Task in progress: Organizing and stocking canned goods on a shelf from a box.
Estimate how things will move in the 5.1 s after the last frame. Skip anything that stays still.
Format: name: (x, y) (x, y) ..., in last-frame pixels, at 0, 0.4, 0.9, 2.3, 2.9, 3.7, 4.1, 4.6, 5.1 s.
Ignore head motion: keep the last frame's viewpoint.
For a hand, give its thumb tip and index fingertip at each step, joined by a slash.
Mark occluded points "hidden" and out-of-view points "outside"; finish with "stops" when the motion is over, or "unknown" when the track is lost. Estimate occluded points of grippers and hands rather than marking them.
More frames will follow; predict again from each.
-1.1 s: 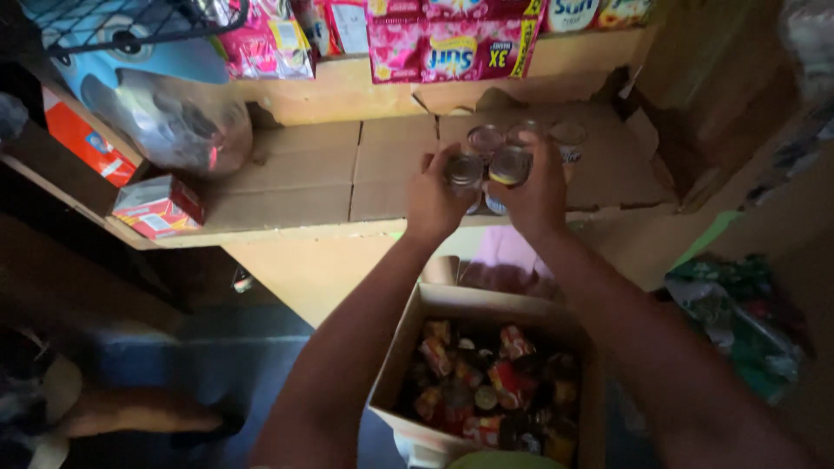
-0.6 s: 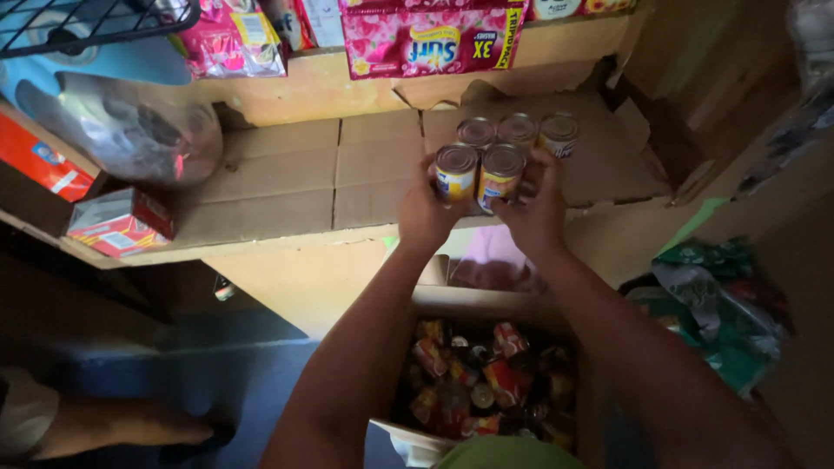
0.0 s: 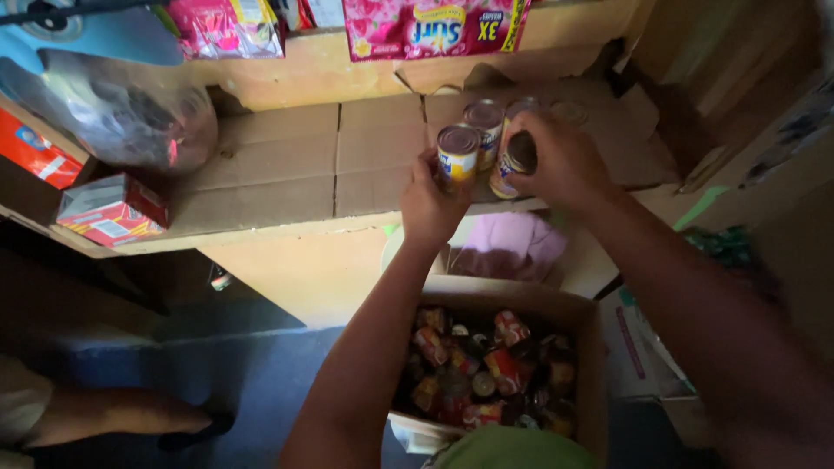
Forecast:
yellow and white Argentina can: (457, 154) (461, 135) (452, 158) (452, 158) (452, 158) (452, 158) (443, 163) (458, 157) (457, 171)
yellow and white Argentina can: (513, 164) (508, 144) (509, 165) stops
yellow Argentina can: hidden hidden hidden (552, 350) (556, 369) (541, 250) (583, 166) (559, 175) (560, 169)
left hand: (469, 177)/(436, 150) (465, 164)/(431, 134) (570, 352)/(573, 331) (521, 414)/(510, 390) (483, 389)/(488, 378) (525, 266)/(513, 236) (480, 190)/(441, 156) (490, 185)/(443, 134) (500, 198)/(462, 174)
right hand: (509, 177)/(517, 132) (509, 164)/(516, 138) (570, 300)/(573, 283) (553, 375)/(547, 360) (560, 401)/(553, 385) (532, 277)/(529, 250) (539, 186)/(607, 148) (528, 201)/(596, 154) (533, 198)/(581, 155)

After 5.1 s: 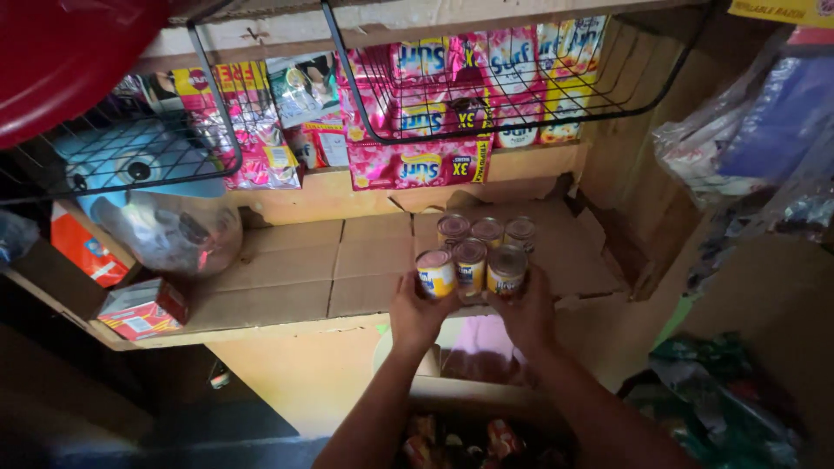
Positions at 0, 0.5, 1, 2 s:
yellow and white Argentina can: (435, 272) (492, 228) outside outside
yellow Argentina can: (506, 271) (575, 223) outside outside
left hand: (457, 294)/(427, 274) (530, 251)/(461, 186) outside outside
right hand: (486, 295)/(520, 260) (537, 253)/(574, 206) outside outside

